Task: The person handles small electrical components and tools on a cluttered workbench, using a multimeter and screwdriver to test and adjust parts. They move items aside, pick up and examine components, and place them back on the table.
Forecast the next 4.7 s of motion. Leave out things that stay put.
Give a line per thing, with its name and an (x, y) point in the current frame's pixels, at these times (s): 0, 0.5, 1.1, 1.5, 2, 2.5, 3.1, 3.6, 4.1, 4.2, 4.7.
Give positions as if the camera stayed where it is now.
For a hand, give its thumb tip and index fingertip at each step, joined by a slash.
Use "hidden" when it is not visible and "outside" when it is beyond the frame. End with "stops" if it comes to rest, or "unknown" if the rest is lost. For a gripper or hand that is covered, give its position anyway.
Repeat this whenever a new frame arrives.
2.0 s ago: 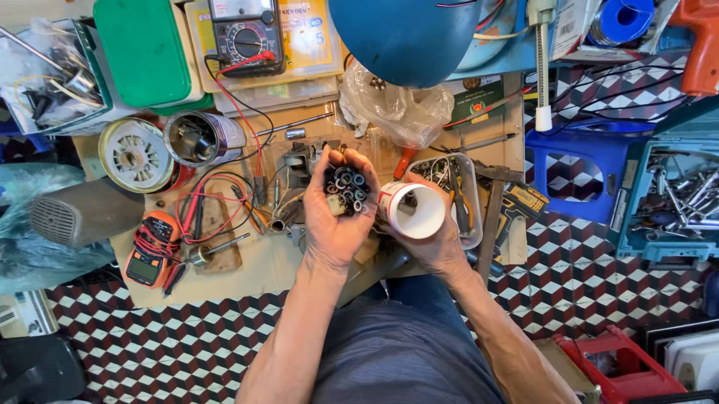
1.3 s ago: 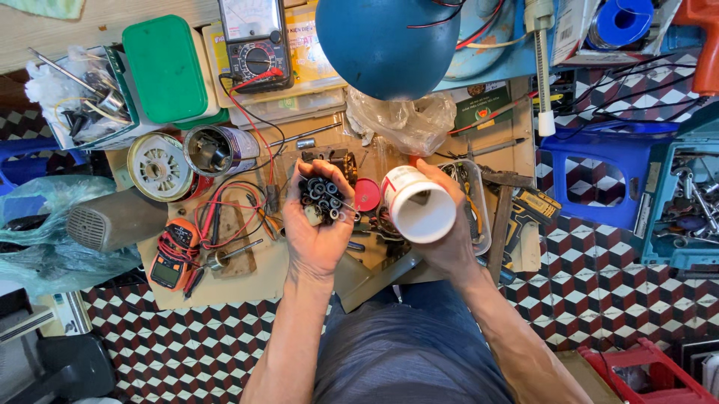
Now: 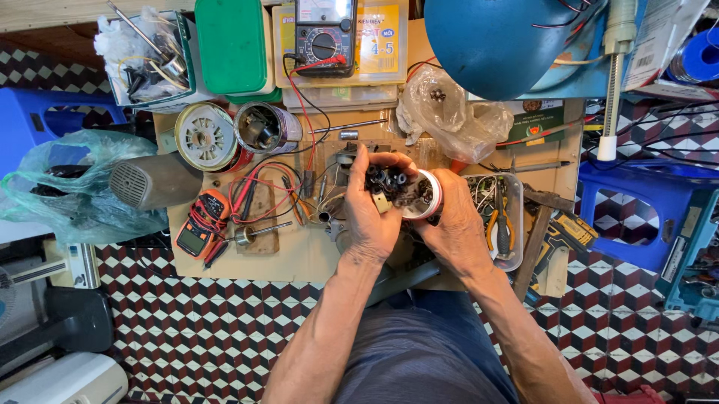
white plastic jar with red label: (422, 195) (424, 196) (423, 197) (424, 197) (422, 197) (416, 196) (416, 197) (416, 197) (412, 197) (412, 198) (381, 178)
handful of small dark bushings and washers: (388, 185) (385, 188) (384, 192) (383, 190) (386, 192) (401, 202) (412, 205) (414, 207) (411, 210) (411, 210) (334, 141)
left hand: (358, 152)/(390, 161) (346, 156)/(386, 165) (357, 164)/(390, 167) (360, 166)/(391, 165) (364, 175)/(399, 171) (347, 173)/(405, 174) (356, 190)/(412, 160) (359, 218)/(383, 146) (332, 228)/(354, 148) (351, 241)/(362, 158) (454, 265)/(423, 188)
right hand: (414, 216)/(431, 171) (412, 221)/(430, 175) (410, 224)/(430, 177) (412, 225)/(426, 180) (412, 226)/(428, 180) (409, 228)/(422, 182) (403, 233)/(421, 185) (404, 237)/(423, 188) (405, 238)/(422, 191) (406, 240)/(420, 196) (389, 248)/(397, 189)

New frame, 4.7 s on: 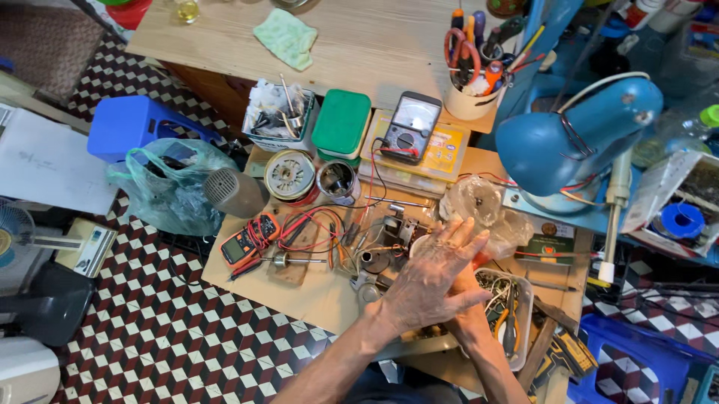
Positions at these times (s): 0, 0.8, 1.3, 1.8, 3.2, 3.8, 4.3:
white plastic jar with red label: (420, 246) (357, 111) stops
handful of small dark bushings and washers: (400, 202) (343, 109) (340, 107) (340, 107) hidden hidden hidden
metal rotor with long shaft: (294, 121) (294, 121) (297, 115) (286, 93) (444, 225) (447, 235) (448, 236)
left hand: (489, 300)/(483, 232) (350, 111)/(330, 77) (292, 86)/(286, 87) (272, 60)/(273, 71) (424, 191)/(426, 200) (461, 226)/(462, 213) (461, 238)/(454, 212)
right hand: (426, 290)/(445, 245) (364, 216)/(404, 187) (382, 233)/(416, 206) (383, 241)/(414, 215) (461, 233)/(460, 228) (461, 244)/(449, 249) (456, 247)/(447, 251)

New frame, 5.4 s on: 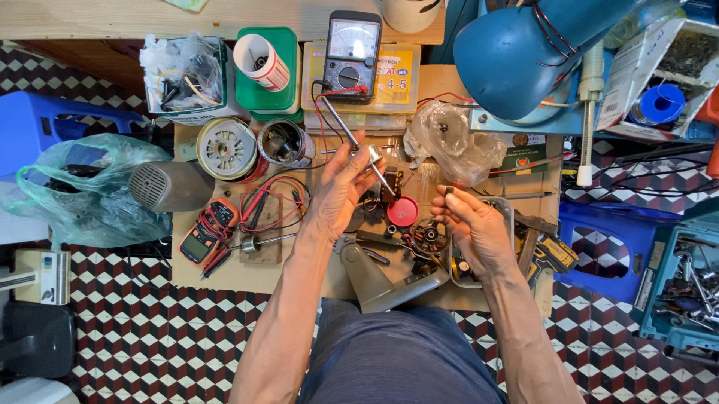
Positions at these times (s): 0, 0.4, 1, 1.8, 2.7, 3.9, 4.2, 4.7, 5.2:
metal rotor with long shaft: (368, 158) (371, 166) (314, 159) (216, 52) (271, 133) (279, 132) stops
small dark sleeve bushing: (449, 192) (461, 180) (441, 180) (390, 194) (404, 204) (509, 156) (457, 143) (441, 150) (444, 156)
left hand: (363, 152)/(365, 133) (367, 162)/(368, 143) (308, 153)/(308, 150) (223, 41)/(209, 40) (271, 146)/(269, 124) (477, 130)/(480, 125) (437, 148)/(443, 137) (433, 156)/(436, 138) (440, 164)/(440, 146)
right hand: (454, 197)/(439, 189) (472, 187)/(451, 179) (444, 187)/(438, 178) (396, 195)/(392, 193) (406, 206)/(401, 204) (512, 164)/(500, 158) (462, 151)/(450, 146) (453, 155)/(439, 154) (459, 160)/(443, 157)

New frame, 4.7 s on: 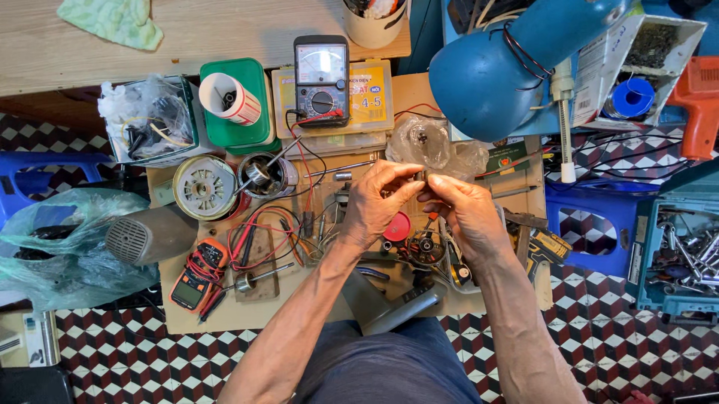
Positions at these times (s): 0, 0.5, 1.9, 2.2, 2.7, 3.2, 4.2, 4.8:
metal rotor with long shaft: (257, 173) (257, 173) (257, 173) (257, 173) (250, 174) (262, 193) (297, 258) (328, 271)
small dark sleeve bushing: (425, 176) (428, 182) (487, 239) (458, 244) (404, 255) (341, 266) (336, 279) hidden
left hand: (418, 186)/(418, 167) (425, 192)/(423, 173) (482, 131)/(478, 114) (350, 175)/(339, 157) (259, 187)/(245, 167) (258, 198)/(265, 184) (280, 260)/(293, 252) (306, 271)/(322, 265)
right hand: (437, 181)/(423, 179) (444, 185)/(427, 182) (502, 244)/(489, 240) (475, 244)/(471, 236) (432, 290)/(437, 273) (349, 281)/(351, 263) (335, 291)/(340, 274) (336, 290)/(338, 274)

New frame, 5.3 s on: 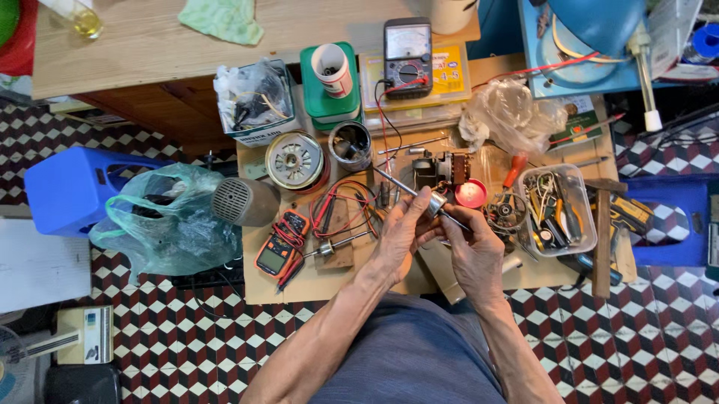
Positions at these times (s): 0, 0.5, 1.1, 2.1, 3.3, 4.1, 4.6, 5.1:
metal rotor with long shaft: (433, 203) (390, 188) (340, 147) stops
bunch of yellow, black and white hand tools: (561, 220) (561, 220) (561, 220) (561, 220) (561, 220) (534, 231) (571, 237) (596, 229)
left hand: (420, 193)/(427, 201) (378, 180)/(381, 188) (331, 133)/(333, 149) (465, 247)/(446, 243) (511, 255)/(497, 250) (494, 280)/(482, 274) (506, 270)/(494, 264) (535, 271)/(521, 263)
right hand: (445, 221)/(446, 209) (409, 216)/(418, 200) (555, 311)/(570, 305) (536, 270)/(526, 229) (564, 207)/(567, 198) (524, 228)/(546, 209) (563, 223)/(558, 217) (593, 212)/(585, 200)

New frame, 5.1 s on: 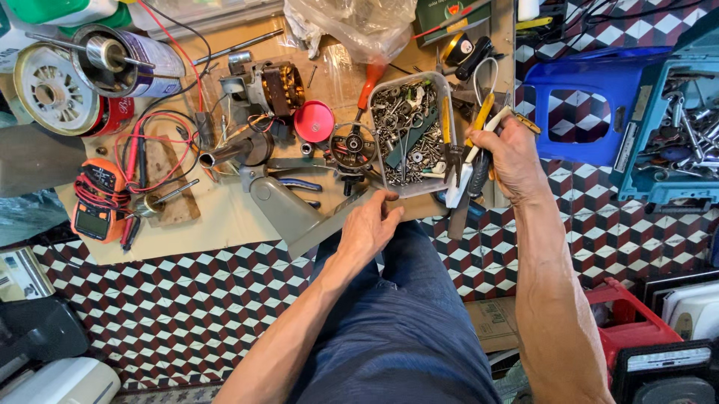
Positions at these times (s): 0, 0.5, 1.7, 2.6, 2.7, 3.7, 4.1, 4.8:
bunch of yellow, black and white hand tools: (474, 157) (478, 148) (468, 128) stops
left hand: (400, 211)/(392, 196) (402, 210)/(394, 190) (388, 218)/(380, 190) (361, 231)/(346, 204) (360, 233)/(345, 205) (362, 220)/(348, 193) (362, 218)/(348, 191) (380, 190)/(377, 162)
right hand: (474, 134)/(474, 114) (475, 120)/(486, 91) (432, 164)/(427, 153) (416, 182)/(403, 176) (413, 182)/(404, 176) (412, 184)/(410, 180) (407, 183)/(411, 181) (398, 173)/(391, 171)

